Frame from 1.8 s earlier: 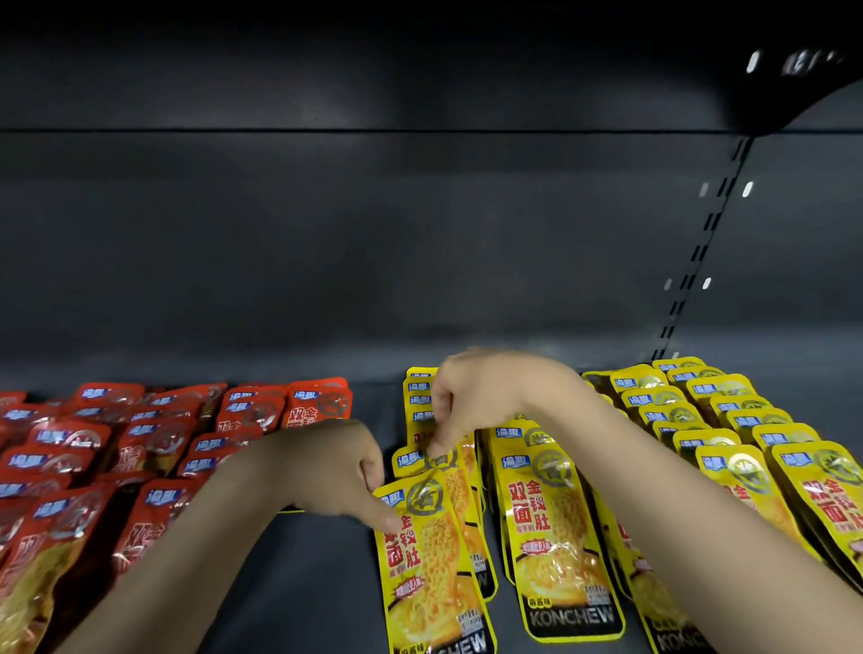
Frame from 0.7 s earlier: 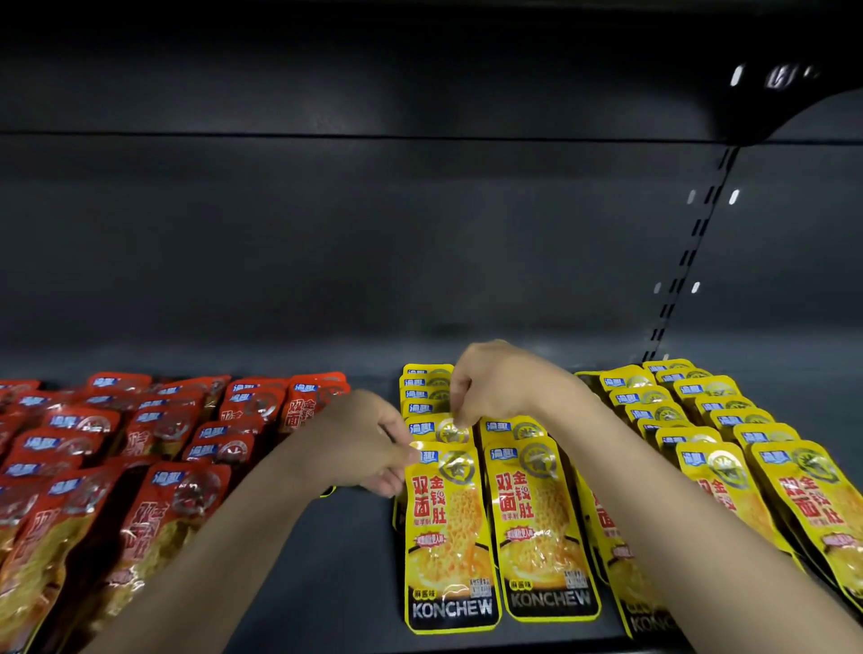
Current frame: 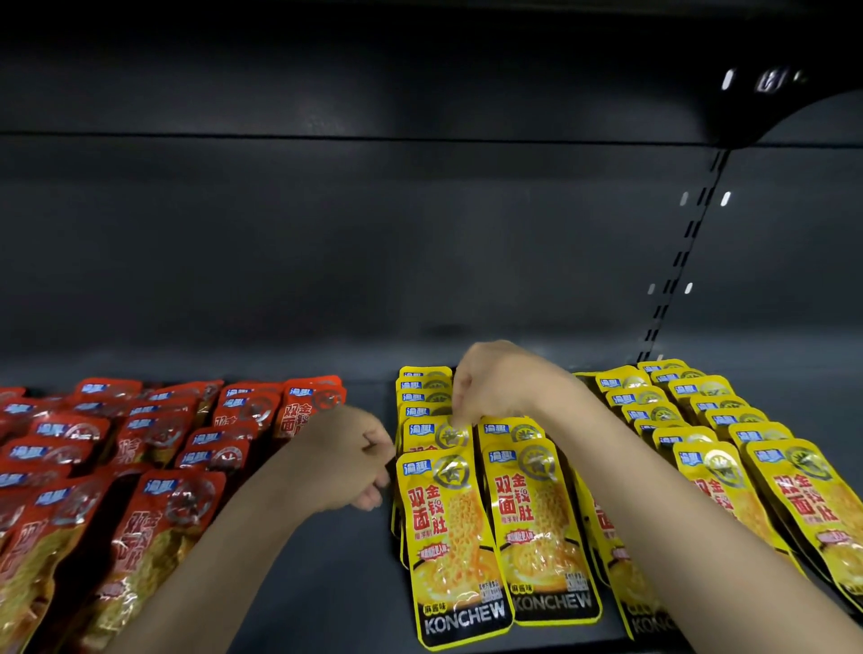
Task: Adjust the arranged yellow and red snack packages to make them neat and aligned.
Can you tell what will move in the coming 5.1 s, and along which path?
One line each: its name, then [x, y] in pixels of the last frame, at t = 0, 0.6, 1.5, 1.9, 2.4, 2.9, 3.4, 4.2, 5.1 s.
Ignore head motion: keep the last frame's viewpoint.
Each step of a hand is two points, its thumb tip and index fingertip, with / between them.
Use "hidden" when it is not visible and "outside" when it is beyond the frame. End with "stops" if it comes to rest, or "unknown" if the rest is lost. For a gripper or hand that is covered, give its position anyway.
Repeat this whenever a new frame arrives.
yellow KONCHEW snack packet: [452, 546] [452, 546] [452, 546] [452, 546] [452, 546] [452, 548] [451, 523] [457, 526] [457, 526]
left hand: [387, 445]/[394, 460] [382, 481]/[388, 494] [389, 455]/[396, 463] [389, 441]/[403, 456] [401, 448]/[404, 434] [396, 445]/[392, 423] [390, 448]/[394, 426] [385, 424]/[391, 420] [390, 437]/[391, 412]
right hand: [456, 416]/[461, 410] [454, 398]/[448, 395] [437, 400]/[443, 394] [433, 405]/[445, 396] [436, 433]/[447, 409] [426, 468]/[440, 453] [433, 448]/[443, 436] [462, 355]/[464, 369] [457, 347]/[458, 350]

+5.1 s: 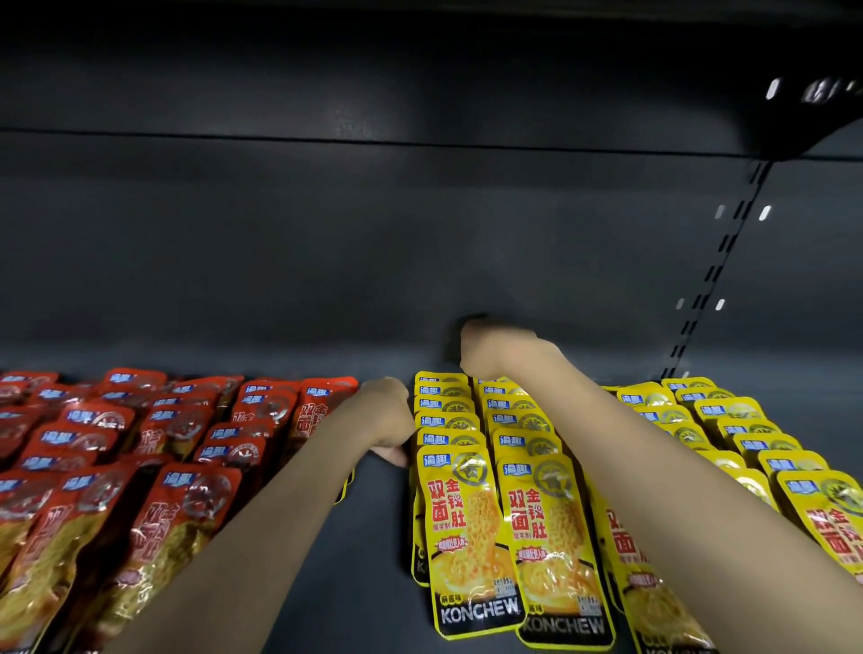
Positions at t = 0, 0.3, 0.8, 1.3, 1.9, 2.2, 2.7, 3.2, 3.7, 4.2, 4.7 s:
red KONCHEW snack packet: [317, 415] [317, 415] [317, 415] [298, 446] [304, 464] [307, 463] [318, 469] [325, 469] [326, 469] [315, 467] [333, 459]
left hand: [403, 442]/[405, 417] [365, 376]/[370, 376] [287, 339]/[284, 355] [314, 376]/[312, 391] [316, 387]/[322, 393] [294, 364]/[285, 384] [308, 379]/[312, 378] [325, 383]/[316, 381] [330, 383]/[318, 375] [308, 389]/[312, 388] [288, 383]/[293, 384]
right hand: [474, 354]/[475, 357] [434, 351]/[429, 351] [353, 358]/[355, 363] [329, 402]/[353, 391] [329, 427]/[347, 385] [328, 419]/[349, 382] [351, 388]/[367, 394] [362, 395]/[369, 398] [359, 389]/[369, 393] [331, 416]/[349, 403] [347, 406]/[353, 396]

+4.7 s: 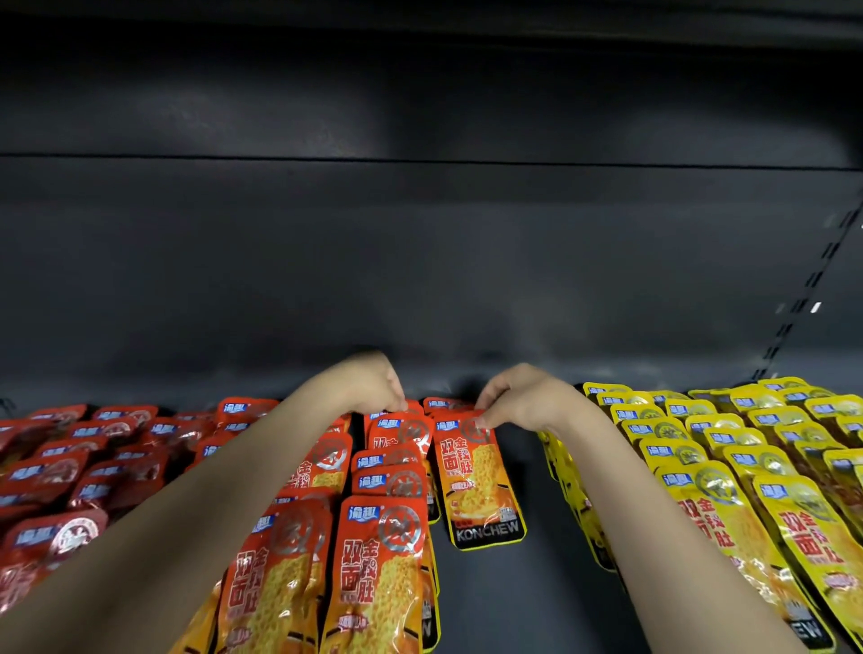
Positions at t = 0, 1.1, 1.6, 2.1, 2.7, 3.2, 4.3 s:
red KONCHEW snack packet: [399, 433] [393, 428] [398, 428] [389, 436] [384, 438] [403, 449] [406, 450]
left hand: [408, 403]/[406, 404] [378, 407]/[383, 408] [376, 405]/[384, 400] [366, 447]/[356, 446] [369, 427]/[373, 424] [371, 430]/[374, 424] [348, 411]/[359, 420]
right hand: [474, 424]/[473, 413] [401, 421]/[397, 408] [404, 424]/[402, 411] [383, 443]/[390, 430] [385, 464]/[398, 432] [404, 446]/[405, 431] [407, 397]/[403, 390]

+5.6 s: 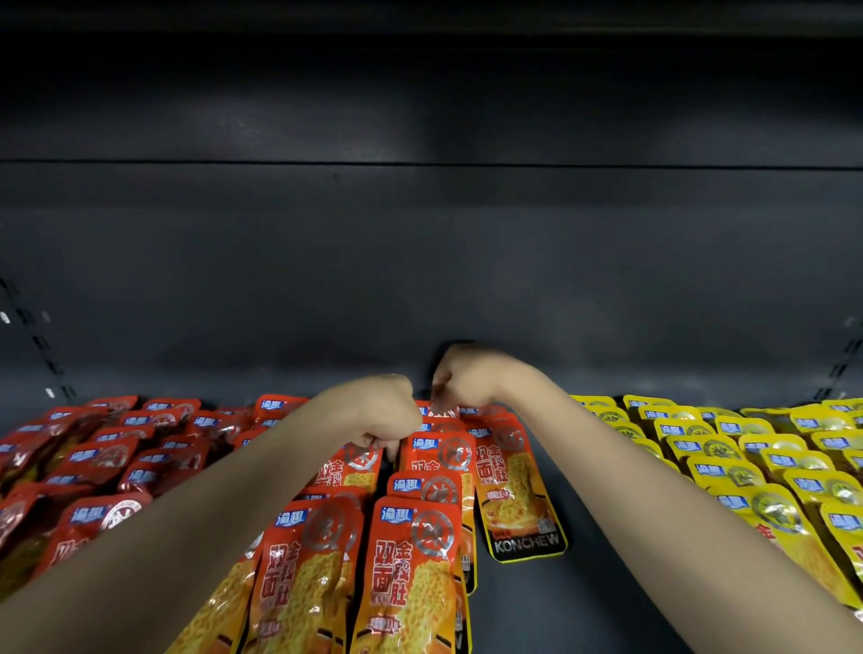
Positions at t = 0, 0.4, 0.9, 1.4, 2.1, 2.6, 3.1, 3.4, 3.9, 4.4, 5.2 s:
red KONCHEW snack packet: [437, 452] [437, 452] [437, 452] [437, 452] [437, 452] [437, 452] [437, 452] [437, 452] [439, 458] [428, 450] [422, 462]
left hand: [385, 433]/[396, 429] [379, 421]/[379, 418] [414, 399]/[395, 404] [397, 409]/[389, 405] [395, 402]/[391, 398] [382, 390]/[381, 388] [390, 402]/[401, 405] [403, 403]/[406, 409] [435, 436]/[419, 448] [415, 445]/[411, 447] [397, 465]/[402, 466]
right hand: [432, 404]/[438, 402] [427, 412]/[431, 400] [430, 417]/[436, 407] [427, 415]/[431, 406] [423, 410]/[426, 400] [423, 407]/[415, 399] [424, 407]/[424, 399] [444, 421]/[445, 414] [435, 439]/[441, 425] [423, 425]/[422, 418] [413, 448]/[422, 441]

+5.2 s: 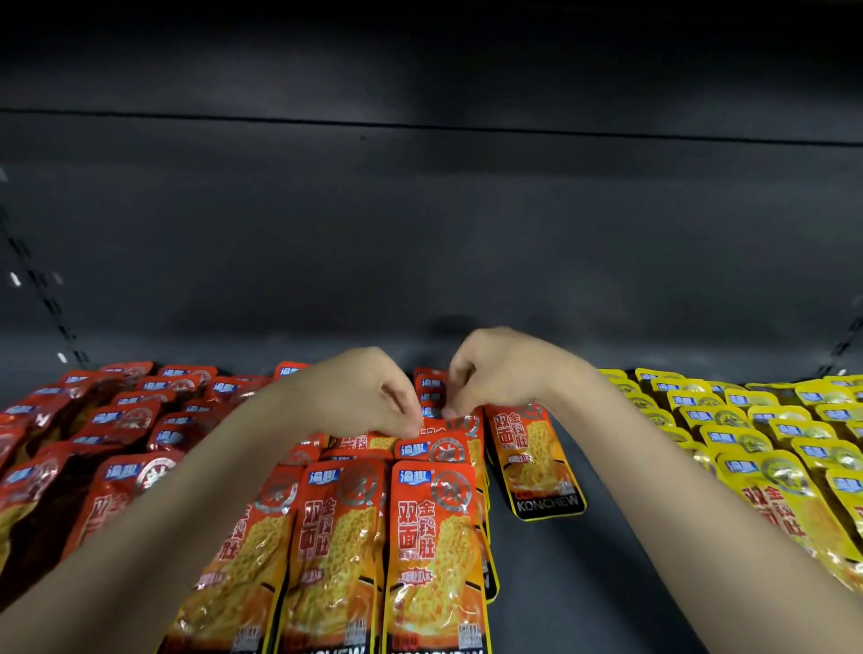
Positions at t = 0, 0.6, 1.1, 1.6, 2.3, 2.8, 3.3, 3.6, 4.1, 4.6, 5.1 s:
red KONCHEW snack packet: [436, 556] [440, 558] [445, 552] [440, 551] [457, 554] [465, 551] [464, 558] stops
red KONCHEW snack packet: [431, 449] [444, 446] [458, 441] [449, 433] [432, 448] [445, 435] [446, 441] [447, 444] [454, 448] stops
left hand: [423, 429]/[429, 430] [416, 475]/[425, 473] [430, 457]/[439, 462] [415, 464]/[427, 458] [434, 449]/[438, 443] [440, 438]/[448, 432] [441, 434]/[453, 423] [438, 443]/[445, 431] [444, 432]/[449, 416] [411, 404]/[420, 401] [329, 352]/[332, 352]
right hand: [438, 414]/[446, 407] [443, 447]/[438, 428] [465, 442]/[458, 428] [457, 429]/[453, 421] [486, 493]/[490, 470] [477, 465]/[471, 459] [474, 472]/[466, 467] [469, 469]/[463, 465] [471, 434]/[470, 434] [450, 425]/[444, 424] [406, 350]/[406, 342]

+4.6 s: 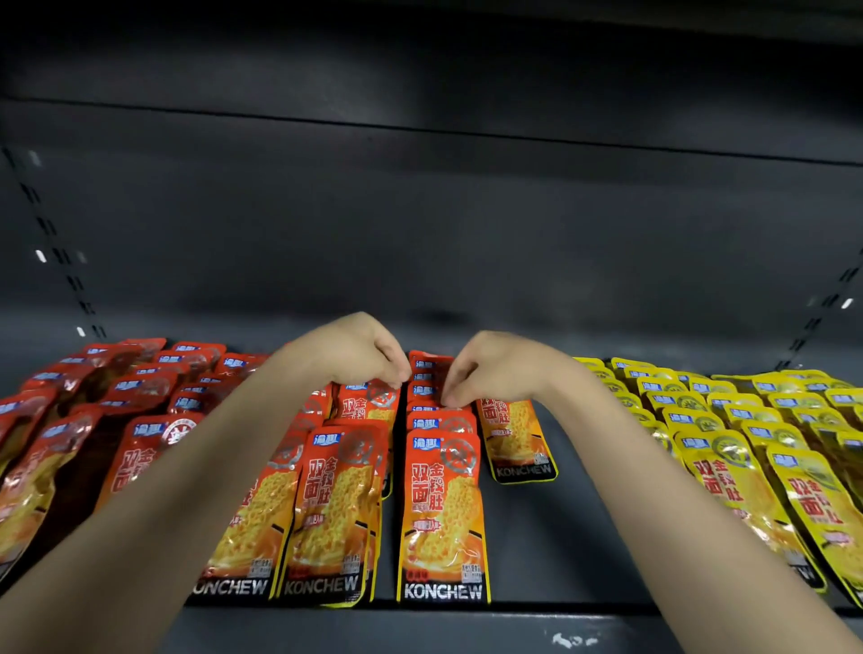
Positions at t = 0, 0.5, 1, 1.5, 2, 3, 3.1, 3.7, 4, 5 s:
left hand: [406, 380]/[414, 377] [332, 332]/[336, 332] [333, 333]/[333, 340] [351, 349]/[363, 352] [359, 372]/[352, 366] [357, 355]/[351, 347] [356, 357]/[346, 355] [350, 425]/[340, 428] [356, 418]/[344, 417] [353, 381]/[348, 377]
right hand: [440, 400]/[435, 399] [402, 333]/[403, 326] [374, 359]/[379, 354] [378, 360]/[384, 356] [388, 354]/[385, 352] [381, 338]/[387, 336] [383, 342]/[390, 339] [375, 393]/[398, 387] [374, 398]/[387, 391] [371, 366]/[372, 363]

